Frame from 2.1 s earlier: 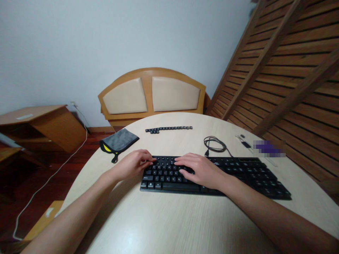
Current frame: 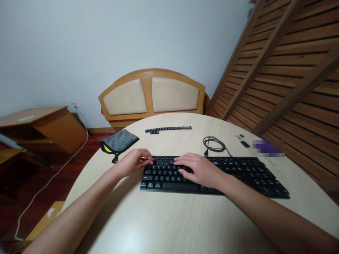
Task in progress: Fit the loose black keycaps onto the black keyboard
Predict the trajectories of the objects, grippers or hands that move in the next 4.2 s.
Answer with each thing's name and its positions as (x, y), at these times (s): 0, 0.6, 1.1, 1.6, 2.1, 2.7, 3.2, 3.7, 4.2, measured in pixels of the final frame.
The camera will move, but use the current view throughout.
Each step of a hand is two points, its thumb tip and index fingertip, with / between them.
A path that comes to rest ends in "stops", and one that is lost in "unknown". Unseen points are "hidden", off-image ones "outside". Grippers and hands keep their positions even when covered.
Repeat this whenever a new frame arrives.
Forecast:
black keycap: (151, 132) (151, 132) (151, 132) (150, 140) (156, 160) stops
left hand: (154, 161)/(154, 164) (153, 150)/(153, 152) (151, 136)/(153, 130) (150, 142)/(151, 140) (157, 160)/(158, 159) (157, 162)/(159, 162) (159, 162)/(159, 164) (160, 161)/(159, 165) (156, 162)/(158, 164)

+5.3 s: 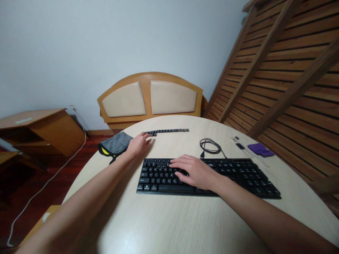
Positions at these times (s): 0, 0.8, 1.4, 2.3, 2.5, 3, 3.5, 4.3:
black keycap: (151, 135) (152, 146) (158, 163) (158, 163) (158, 164) (157, 165) (158, 165) hidden
black keycap: (155, 135) (155, 135) (155, 135) (155, 135) (155, 135) (155, 135) (155, 134) (160, 152)
left hand: (150, 140)/(152, 137) (152, 147)/(153, 147) (158, 164)/(160, 162) (160, 165)/(162, 166) (159, 170)/(164, 165) (158, 171)/(163, 166) (153, 140)/(157, 134) (160, 152)/(162, 150)

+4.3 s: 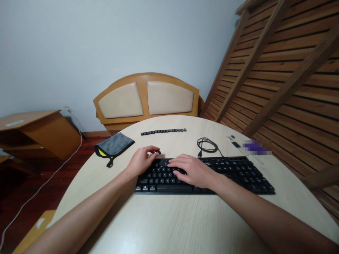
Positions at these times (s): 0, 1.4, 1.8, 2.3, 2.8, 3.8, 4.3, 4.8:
black keyboard: (202, 176) (202, 176) (202, 176) (202, 176) (200, 176) (170, 174) stops
black keycap: (158, 152) (162, 163) (162, 165) (161, 165) hidden hidden hidden hidden
left hand: (158, 153)/(160, 150) (160, 166)/(165, 165) (164, 172)/(166, 164) (165, 175)/(165, 165) (171, 189)/(169, 158) (174, 184)/(170, 159) stops
right hand: (174, 172)/(167, 168) (174, 173)/(167, 168) (174, 172)/(167, 168) (174, 173)/(167, 168) (173, 171)/(167, 167) (174, 169)/(166, 162) (187, 133)/(186, 128) (188, 133)/(188, 132)

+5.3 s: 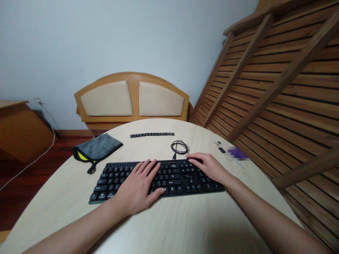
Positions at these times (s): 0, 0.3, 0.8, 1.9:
right hand: (189, 159)/(185, 157) (190, 159)/(185, 157) (190, 160)/(185, 159) (187, 160)/(187, 164)

